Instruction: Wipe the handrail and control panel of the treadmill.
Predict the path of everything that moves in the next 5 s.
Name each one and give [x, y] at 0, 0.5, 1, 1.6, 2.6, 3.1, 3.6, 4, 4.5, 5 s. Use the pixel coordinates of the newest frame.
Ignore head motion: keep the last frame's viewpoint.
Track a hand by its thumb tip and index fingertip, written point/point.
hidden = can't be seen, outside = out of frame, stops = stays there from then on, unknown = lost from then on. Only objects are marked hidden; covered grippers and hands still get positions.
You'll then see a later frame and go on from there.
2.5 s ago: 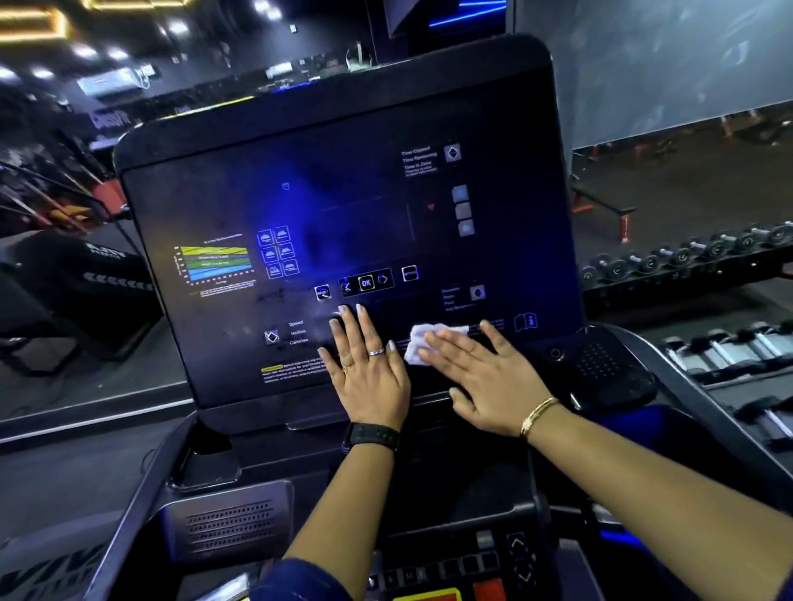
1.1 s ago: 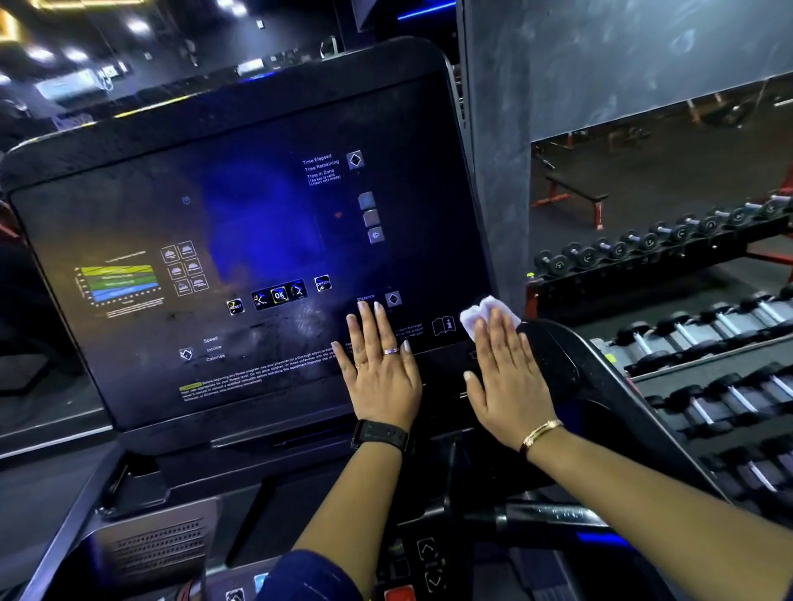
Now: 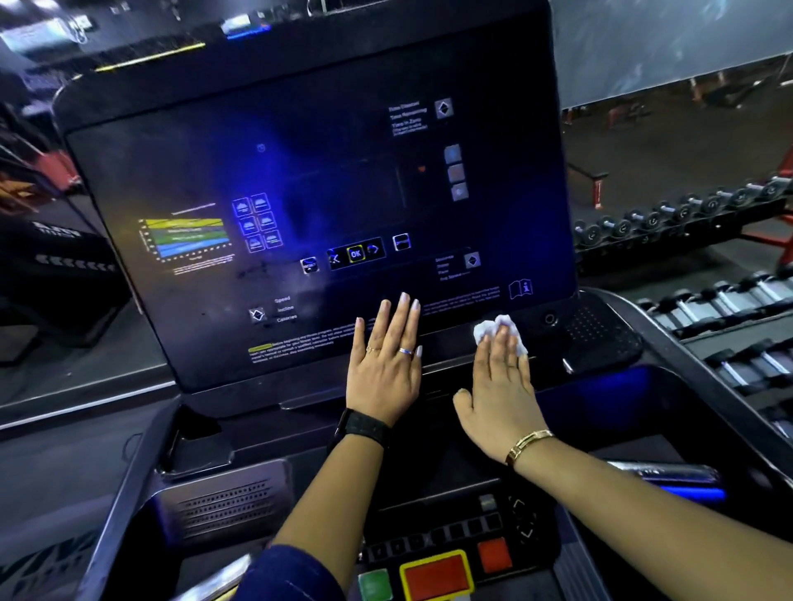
white cleaning wipe: [498, 332] [411, 356] [299, 380] [189, 358] [306, 359] [371, 340] [431, 301] [372, 338] [528, 294] [531, 298]
left hand: [414, 346]/[408, 302] [357, 361]/[348, 316] [249, 384]/[231, 342] [158, 395]/[149, 353] [218, 360]/[182, 319] [275, 359]/[244, 315] [308, 349]/[280, 304] [322, 325]/[293, 283] [421, 286]/[402, 240] [516, 232]/[501, 182]
right hand: [462, 383]/[492, 327] [373, 415]/[403, 348] [261, 456]/[290, 378] [180, 418]/[172, 365] [277, 424]/[297, 365] [339, 387]/[362, 337] [410, 346]/[420, 295] [373, 407]/[364, 346] [492, 348]/[519, 295] [526, 342]/[532, 294]

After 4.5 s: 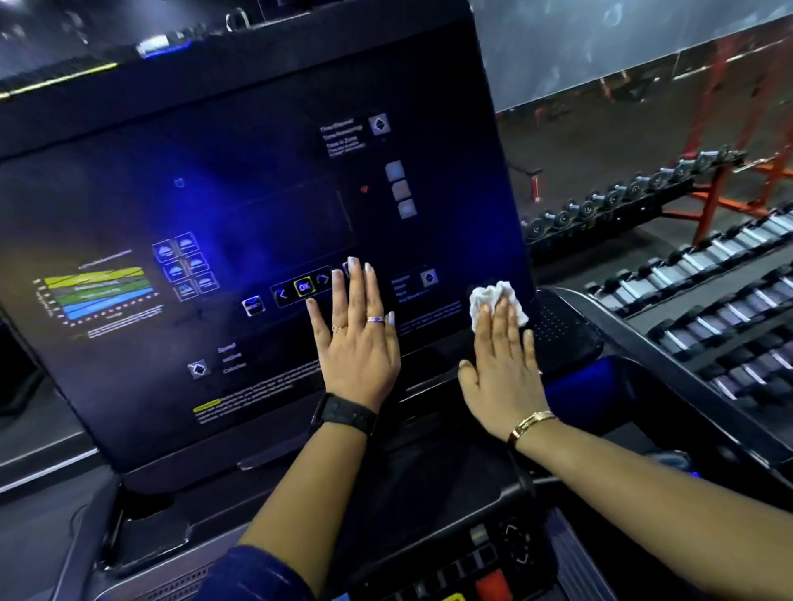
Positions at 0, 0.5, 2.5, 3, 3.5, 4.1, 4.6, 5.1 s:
white cleaning wipe: [496, 302] [498, 305] hidden hidden [499, 156] [509, 107] [486, 98] [468, 21]
left hand: [387, 308]/[360, 263] [476, 241]/[454, 192] unknown
right hand: [467, 363]/[486, 304] [499, 351]/[499, 301] unknown

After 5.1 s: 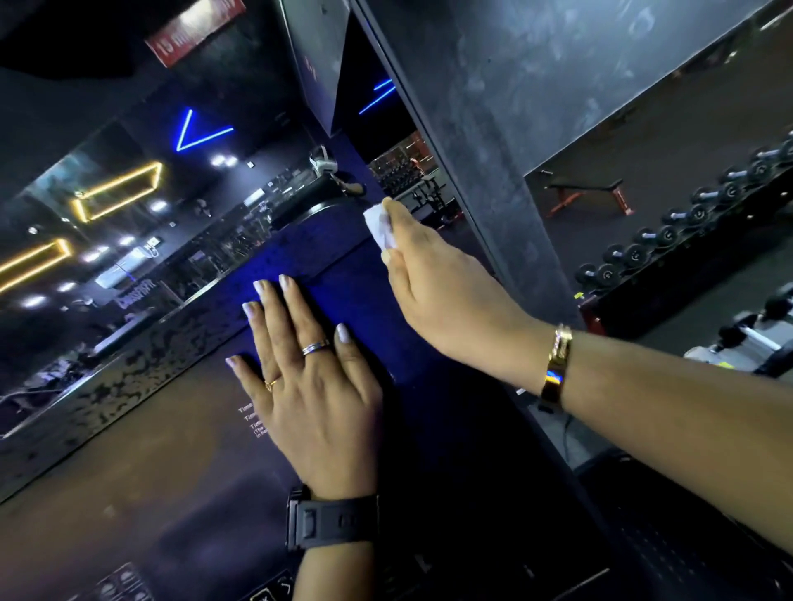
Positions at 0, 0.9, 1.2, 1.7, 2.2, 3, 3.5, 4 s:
white cleaning wipe: [378, 226] [424, 316] [508, 410] [587, 508] outside hidden hidden outside
left hand: [335, 333]/[277, 288] [367, 379]/[321, 331] [416, 419]/[368, 373] [497, 499]/[453, 445] outside/[519, 565] outside outside outside
right hand: [386, 248]/[378, 192] [453, 354]/[441, 287] [518, 441]/[514, 369] [592, 547]/[587, 473] outside outside outside outside

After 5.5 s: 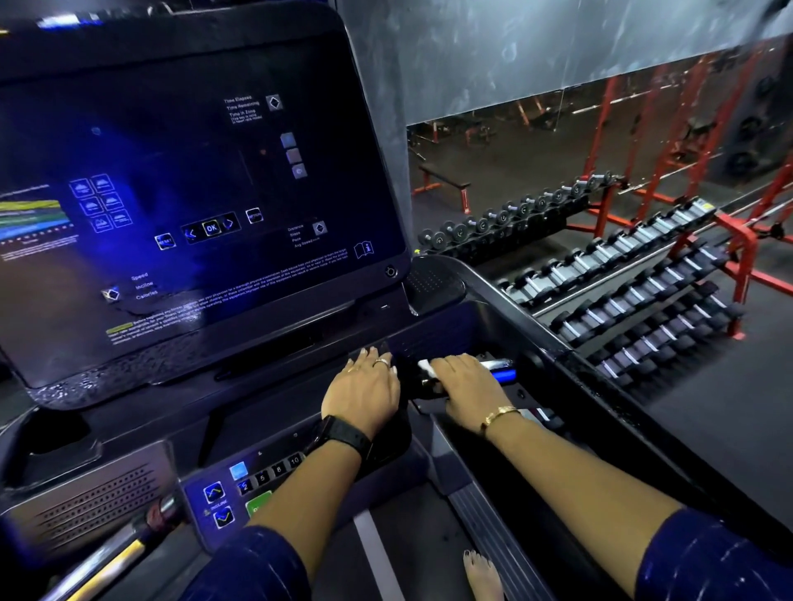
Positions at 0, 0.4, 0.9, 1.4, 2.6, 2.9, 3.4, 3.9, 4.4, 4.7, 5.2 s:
white cleaning wipe: [428, 368] [507, 364] [440, 365] [425, 421] [453, 370] [432, 375] [419, 384] [450, 376] [477, 369] [472, 375] [464, 383]
right hand: [463, 403]/[443, 374] [506, 425]/[514, 366] [459, 407]/[450, 382] [441, 419]/[428, 404] [461, 364]/[463, 341] [449, 367]/[451, 338] [441, 382]/[433, 368] [412, 389]/[401, 370] [472, 383]/[467, 360] [423, 404]/[406, 376] [465, 388]/[455, 352]

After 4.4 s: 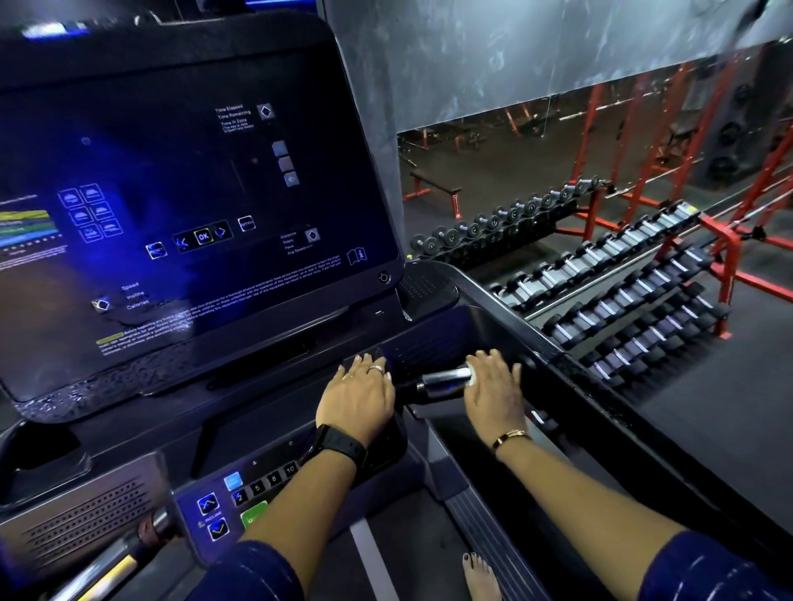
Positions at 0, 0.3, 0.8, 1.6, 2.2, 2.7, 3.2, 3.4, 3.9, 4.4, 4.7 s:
white cleaning wipe: [471, 373] [466, 379] [459, 387] [473, 323] [440, 285] [420, 272] [404, 266] [435, 269] [462, 318] [497, 325] [481, 311]
left hand: [382, 372]/[380, 354] [384, 372]/[379, 353] [385, 371]/[379, 356] [419, 355]/[416, 320] [433, 333]/[422, 299] [436, 333]/[425, 295] [437, 352]/[425, 330] [438, 350]/[426, 330] [433, 328]/[423, 292] [437, 323]/[427, 291] [448, 318]/[434, 288]
right hand: [467, 387]/[461, 364] [418, 409]/[401, 382] [460, 392]/[449, 356] [474, 301]/[460, 310] [448, 289]/[435, 272] [429, 277]/[418, 260] [414, 270]/[405, 257] [442, 276]/[434, 261] [494, 339]/[459, 309] [504, 320]/[495, 322] [486, 321]/[480, 300]

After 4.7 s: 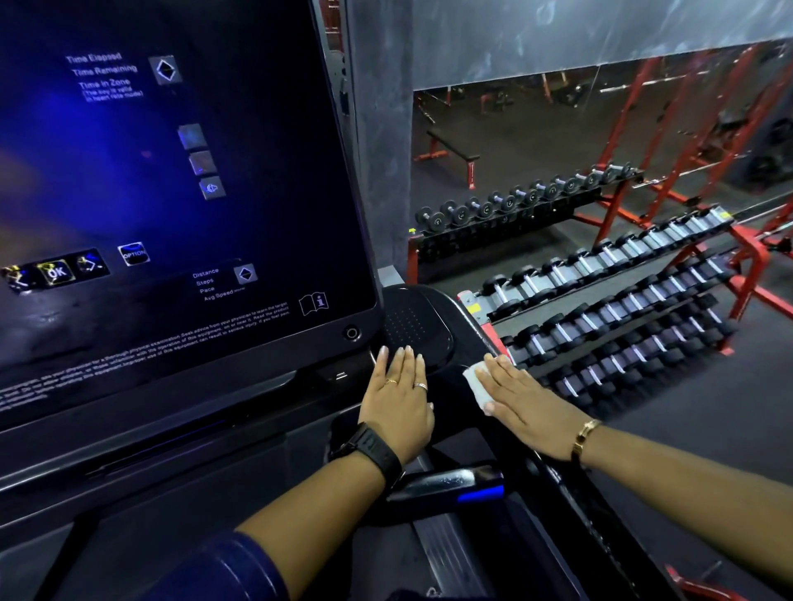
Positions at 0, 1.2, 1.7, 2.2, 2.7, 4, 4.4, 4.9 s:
white cleaning wipe: [478, 384] [488, 364] [490, 375] [484, 382] [481, 381] [591, 516] [599, 559] [632, 600]
left hand: [433, 388]/[421, 341] [446, 369]/[436, 333] [441, 367]/[430, 336] [442, 365]/[437, 328] [444, 369]/[442, 329] [504, 523]/[541, 460] [504, 520]/[543, 462] [507, 525]/[547, 468]
right hand: [483, 406]/[480, 362] [500, 377]/[486, 341] [497, 381]/[481, 341] [490, 413]/[466, 373] [497, 417]/[470, 386] [575, 577]/[560, 515] outside/[564, 558] outside/[595, 600]

